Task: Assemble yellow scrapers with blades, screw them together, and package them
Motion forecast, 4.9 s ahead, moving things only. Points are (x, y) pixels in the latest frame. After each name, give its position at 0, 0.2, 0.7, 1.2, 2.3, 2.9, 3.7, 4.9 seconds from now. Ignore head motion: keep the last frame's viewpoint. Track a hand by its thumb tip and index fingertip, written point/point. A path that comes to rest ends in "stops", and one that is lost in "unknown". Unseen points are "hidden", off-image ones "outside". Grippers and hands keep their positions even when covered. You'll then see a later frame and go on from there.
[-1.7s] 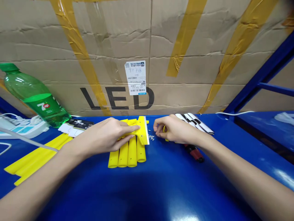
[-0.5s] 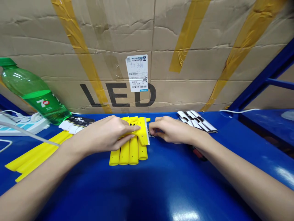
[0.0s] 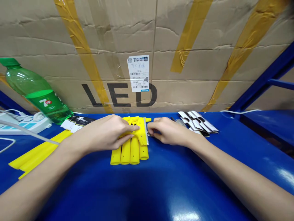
yellow scraper with blade: (141, 132) (142, 134) (146, 135) (140, 131) (147, 137) (150, 135) (166, 136) (133, 130)
left hand: (133, 135)/(138, 132) (134, 138)/(140, 134) (137, 139)/(142, 136) (133, 135)/(138, 132) (138, 141)/(145, 137) (144, 139)/(150, 134) unknown
right hand: (155, 133)/(155, 136) (156, 126)/(158, 128) (154, 131)/(154, 138) (157, 127)/(162, 127) (161, 126)/(171, 129) (162, 146)/(161, 151) (162, 144)/(173, 140) (166, 128)/(165, 128)

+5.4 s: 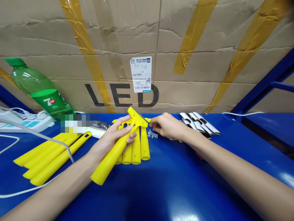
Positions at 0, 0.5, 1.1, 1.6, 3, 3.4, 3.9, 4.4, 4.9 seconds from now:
yellow scraper with blade: (119, 147) (118, 150) (120, 150) (120, 150) (115, 149) (123, 154) (125, 157) (127, 161) (129, 153)
small silver screw: hidden (151, 127) (149, 131) (150, 132) (144, 127) (154, 135) (156, 137) (157, 138) (158, 128)
small silver screw: hidden hidden hidden hidden (155, 125) (148, 124) (147, 127) (148, 129) (147, 119)
left hand: (132, 126)/(132, 116) (135, 132)/(135, 122) (135, 133)/(136, 122) (135, 134)/(136, 126) (130, 129)/(133, 121) (139, 135)/(141, 126) (142, 139)/(142, 130) (145, 141)/(145, 130) (148, 131)/(143, 120)
right hand: (157, 128)/(151, 130) (152, 128)/(150, 127) (151, 131)/(150, 132) (150, 138)/(151, 129) (160, 127)/(155, 129) (150, 127)/(151, 127) (144, 131)/(149, 127) (147, 134)/(148, 120) (183, 129)/(193, 129)

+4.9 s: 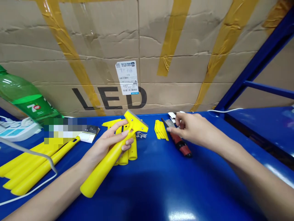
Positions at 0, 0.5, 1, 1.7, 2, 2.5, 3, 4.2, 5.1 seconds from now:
yellow scraper with blade: (114, 154) (121, 152) (104, 150) (108, 153) (111, 160) (117, 158) (115, 160) (112, 159) (116, 164)
red and black screwdriver: (178, 141) (181, 123) (166, 130) (166, 133) (168, 126) (171, 129) (168, 129) (161, 126) (167, 123)
left hand: (131, 132)/(129, 122) (135, 132)/(132, 122) (117, 129)/(116, 121) (121, 132)/(119, 124) (127, 135)/(121, 127) (135, 132)/(125, 126) (132, 133)/(123, 127) (129, 131)/(119, 124) (134, 135)/(122, 129)
right hand: (168, 128)/(177, 127) (177, 127)/(178, 122) (169, 134)/(166, 126) (168, 137)/(163, 130) (175, 118)/(175, 120) (174, 126)/(174, 125) (175, 127)/(175, 122) (171, 121)/(173, 121) (178, 116)/(179, 118)

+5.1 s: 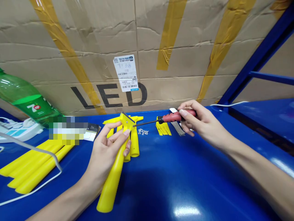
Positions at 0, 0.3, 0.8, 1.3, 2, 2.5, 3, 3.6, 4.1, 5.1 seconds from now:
yellow scraper with blade: (118, 161) (116, 159) (117, 160) (114, 157) (114, 157) (113, 156) (114, 157) (117, 156) (115, 158) (115, 164)
red and black screwdriver: (168, 118) (165, 119) (165, 121) (163, 121) (164, 122) (163, 121) (164, 122) (168, 122) (167, 122) (171, 120)
left hand: (134, 131)/(122, 126) (133, 130)/(121, 125) (132, 130)/(120, 124) (128, 128)/(119, 122) (129, 128)/(120, 121) (128, 128)/(118, 121) (129, 128)/(119, 123) (133, 128)/(122, 122) (132, 128)/(121, 122) (133, 132)/(123, 128)
right hand: (180, 111)/(181, 113) (177, 116)/(176, 111) (179, 110)/(177, 115) (178, 112)/(176, 114) (176, 114)/(175, 116) (174, 118)/(171, 117) (172, 117)/(170, 117) (174, 112)/(177, 120) (174, 118)/(175, 119) (180, 115)/(182, 115)

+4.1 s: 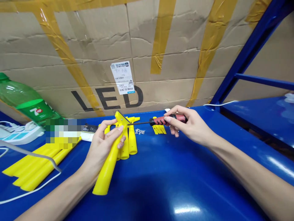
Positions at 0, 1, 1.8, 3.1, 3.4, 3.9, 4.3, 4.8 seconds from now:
yellow scraper with blade: (112, 153) (113, 158) (109, 159) (115, 155) (115, 154) (113, 154) stops
left hand: (127, 126)/(118, 122) (128, 130)/(120, 127) (125, 129)/(119, 126) (127, 128)/(119, 123) stops
right hand: (164, 117)/(166, 118) (169, 114)/(172, 114) (166, 120)/(169, 115) (173, 106)/(171, 113) (172, 109)/(170, 112) (172, 108)/(169, 113) (173, 108)/(171, 110) (168, 116)/(169, 110)

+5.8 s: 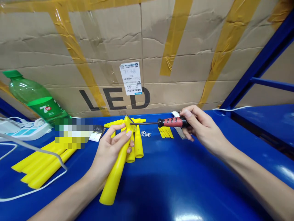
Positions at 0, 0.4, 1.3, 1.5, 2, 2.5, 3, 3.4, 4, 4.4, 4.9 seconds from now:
yellow scraper with blade: (120, 160) (120, 157) (120, 160) (117, 157) (119, 159) (119, 157) (120, 159) (114, 153) (130, 151) (144, 144) (155, 146)
red and black screwdriver: (168, 123) (166, 122) (168, 125) (165, 124) (165, 122) (165, 123) (164, 124) (171, 118) (186, 129) (190, 138) (190, 138)
left hand: (135, 131)/(126, 127) (135, 130)/(126, 126) (134, 131)/(125, 128) (133, 130)/(123, 126) (134, 131)/(124, 128) (136, 130)/(125, 126) (136, 131)/(128, 128) (127, 125)/(124, 118) (148, 123)/(144, 118) (166, 124)/(159, 115) (179, 126)/(169, 117)
right hand: (182, 111)/(182, 116) (179, 115)/(179, 117) (182, 113)/(181, 119) (177, 122)/(176, 117) (178, 121)/(178, 118) (175, 125)/(174, 120) (175, 122)/(173, 122) (179, 114)/(178, 117) (181, 134)/(174, 128) (174, 133)/(177, 131) (199, 122)/(194, 119)

